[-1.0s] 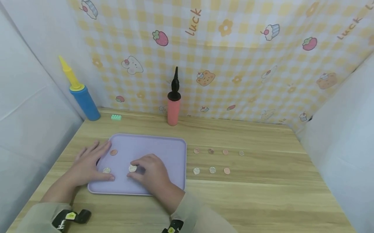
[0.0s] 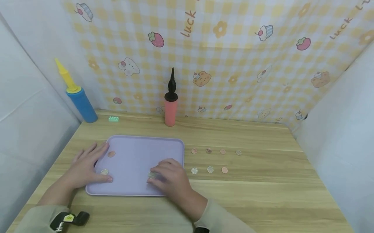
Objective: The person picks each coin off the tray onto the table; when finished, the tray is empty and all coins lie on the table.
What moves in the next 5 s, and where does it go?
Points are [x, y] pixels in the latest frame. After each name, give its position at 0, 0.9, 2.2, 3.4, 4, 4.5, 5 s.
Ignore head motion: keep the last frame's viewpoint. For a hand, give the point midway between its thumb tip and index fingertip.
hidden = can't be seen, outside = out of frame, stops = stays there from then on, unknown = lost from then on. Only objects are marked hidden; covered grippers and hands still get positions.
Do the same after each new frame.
silver coin: [153, 175] [189, 167] [243, 169] [241, 169] hidden hidden [241, 170]
right hand: [146, 177] [183, 170] [239, 172] [238, 173] [237, 170] [231, 166] [205, 165]

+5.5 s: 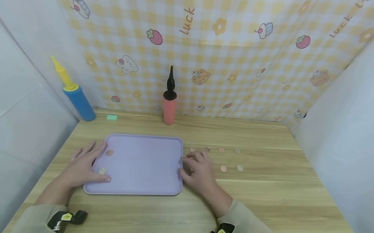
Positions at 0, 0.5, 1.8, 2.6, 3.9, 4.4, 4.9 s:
silver coin: [102, 171] [102, 171] [102, 171] [105, 174] [109, 177] [111, 171] [115, 172]
right hand: [178, 166] [162, 166] [110, 172] [101, 176] [102, 175] [104, 171] [107, 173]

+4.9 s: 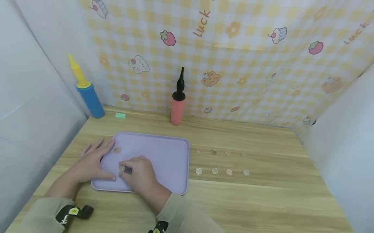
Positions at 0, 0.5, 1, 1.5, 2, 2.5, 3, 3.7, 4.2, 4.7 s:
silver coin: [122, 169] [130, 174] [150, 178] [188, 166] [227, 154] [240, 153] [258, 153] [259, 156] [259, 155] hidden
right hand: [115, 170] [124, 177] [144, 180] [183, 166] [223, 156] [237, 154] [255, 154] [257, 156] stops

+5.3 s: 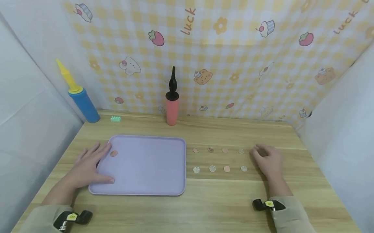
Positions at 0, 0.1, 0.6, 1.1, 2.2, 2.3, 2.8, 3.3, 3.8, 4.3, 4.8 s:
right hand: [254, 148] [253, 147] [231, 145] [208, 145] [166, 148] [162, 149] [140, 156] [124, 157] [110, 157] [108, 156] [106, 158]

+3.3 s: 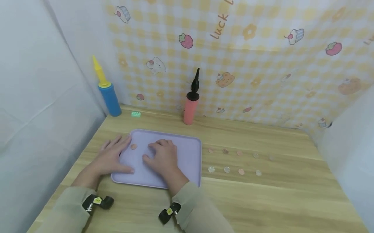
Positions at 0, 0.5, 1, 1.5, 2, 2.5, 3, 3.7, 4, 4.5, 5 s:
copper coin: [134, 146] [134, 146] [135, 148] [133, 149] [134, 149] [136, 149] [145, 157] [177, 156] [194, 153] [206, 156] [227, 161]
right hand: [144, 151] [131, 150] [129, 149] [128, 150] [127, 150] [130, 149] [138, 159] [172, 157] [188, 155] [201, 158] [223, 163]

